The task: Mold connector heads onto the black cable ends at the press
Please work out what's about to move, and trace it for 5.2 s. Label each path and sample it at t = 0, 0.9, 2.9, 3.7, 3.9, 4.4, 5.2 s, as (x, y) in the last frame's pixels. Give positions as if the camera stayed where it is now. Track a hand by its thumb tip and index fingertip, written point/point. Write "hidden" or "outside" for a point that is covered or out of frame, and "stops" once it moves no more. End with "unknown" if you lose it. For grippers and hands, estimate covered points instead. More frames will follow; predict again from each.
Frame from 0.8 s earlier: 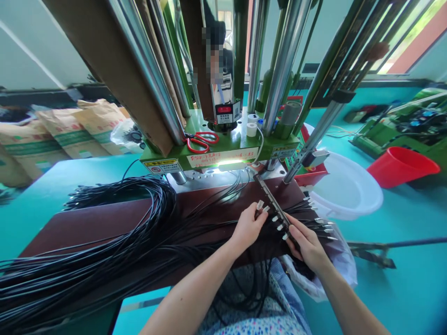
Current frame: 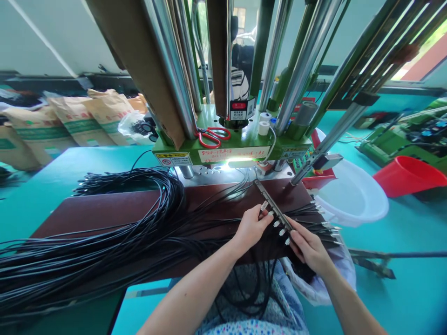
slotted metal fixture bar: (275, 207) (272, 209) hidden (250, 193) stops
bunch of black cables with connector ends: (270, 236) (269, 237) (259, 207) stops
bunch of black cables with connector ends: (239, 189) (239, 189) (239, 189) (239, 189) (239, 189) (239, 189) (242, 172)
left hand: (271, 212)/(265, 219) (270, 207)/(262, 222) (131, 159)/(134, 157) (110, 166)/(121, 162) (182, 182)/(188, 177) (240, 173)/(240, 174) (236, 175)/(235, 175)

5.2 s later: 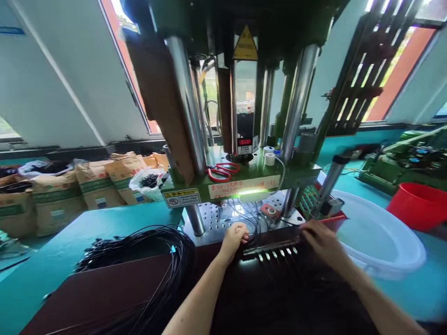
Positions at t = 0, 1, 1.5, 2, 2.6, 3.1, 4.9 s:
slotted metal fixture bar: hidden hidden hidden (245, 205) (260, 230) (263, 236) (254, 229)
bunch of black cables with connector ends: (278, 267) (278, 267) (278, 267) (278, 267) (278, 267) (278, 267) (254, 225)
bunch of black cables with connector ends: (253, 224) (254, 225) (257, 223) (254, 229) (20, 248) (91, 259) hidden
left hand: (247, 228)/(245, 227) (250, 212)/(250, 212) (253, 208)/(260, 212) (275, 235)/(278, 243) (58, 230)/(73, 237) (127, 229)/(126, 240) (254, 215)/(257, 216)

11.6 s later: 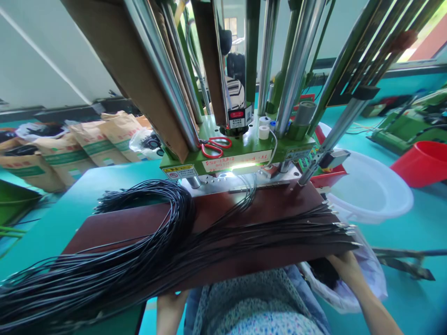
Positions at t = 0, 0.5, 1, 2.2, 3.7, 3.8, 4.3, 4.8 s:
slotted metal fixture bar: (258, 188) (258, 188) (258, 188) (258, 188) (258, 188) (258, 188) (266, 193) (295, 210)
bunch of black cables with metal plugs: hidden (304, 231) (302, 231) (297, 246) (314, 235) (310, 235) (269, 231) (288, 235)
left hand: (191, 276)/(190, 272) (248, 269)/(247, 253) (269, 227)/(270, 228) (320, 286)/(315, 273) (341, 223)/(333, 237) (330, 221)/(322, 233) (278, 223)/(276, 230) (303, 237)/(294, 236)
right hand: (323, 249)/(325, 243) (323, 249)/(322, 241) (340, 278)/(334, 251) (299, 258)/(278, 249) (309, 212)/(290, 217) (300, 206)/(282, 210) (286, 200)/(280, 198) (310, 225)/(295, 218)

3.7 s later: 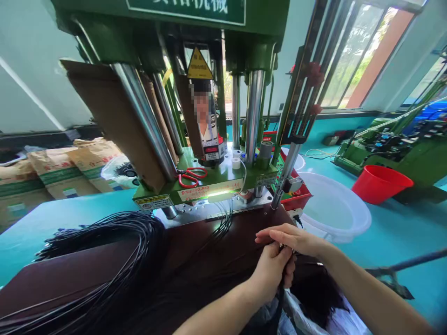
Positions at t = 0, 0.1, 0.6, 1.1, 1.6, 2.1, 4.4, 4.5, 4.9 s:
slotted metal fixture bar: (234, 214) (234, 214) (240, 219) (264, 233) (263, 234) (264, 231) (254, 236) stops
bunch of black cables with metal plugs: (285, 259) (281, 259) (244, 260) (263, 263) (265, 266) (263, 264) (255, 270) stops
left hand: (294, 242)/(294, 257) (287, 241)/(286, 254) (246, 248)/(247, 256) (271, 260)/(264, 261) (271, 264)/(271, 265) (267, 255)/(264, 257) unknown
right hand: (269, 234)/(256, 240) (263, 228)/(250, 234) (258, 224)/(253, 223) (276, 248)/(266, 241) (273, 252)/(266, 242) (277, 250)/(271, 236) (271, 259)/(264, 244) (272, 258)/(265, 244) (272, 255)/(265, 243)

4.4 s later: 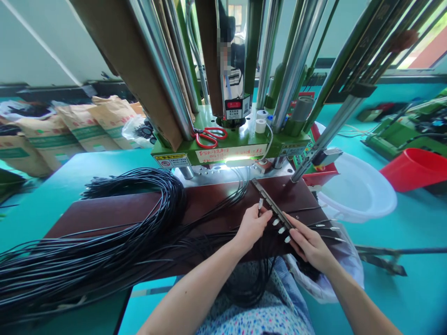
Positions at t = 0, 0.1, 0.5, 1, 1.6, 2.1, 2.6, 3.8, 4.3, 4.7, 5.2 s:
slotted metal fixture bar: (273, 206) (273, 206) (273, 206) (271, 208) (268, 210) (273, 214) (258, 195) (265, 194) stops
bunch of black cables with metal plugs: (270, 234) (270, 235) (270, 234) (268, 236) (264, 234) (273, 238) (265, 215) (271, 215) stops
right hand: (290, 228)/(281, 214) (291, 228)/(282, 214) (293, 225)/(283, 213) (290, 228)/(281, 215) (290, 229)/(279, 217) (297, 231)/(284, 216) (277, 196)/(273, 195) (321, 223)/(319, 228) (332, 219)/(329, 224) (331, 236)/(327, 239) (334, 218)/(328, 208)

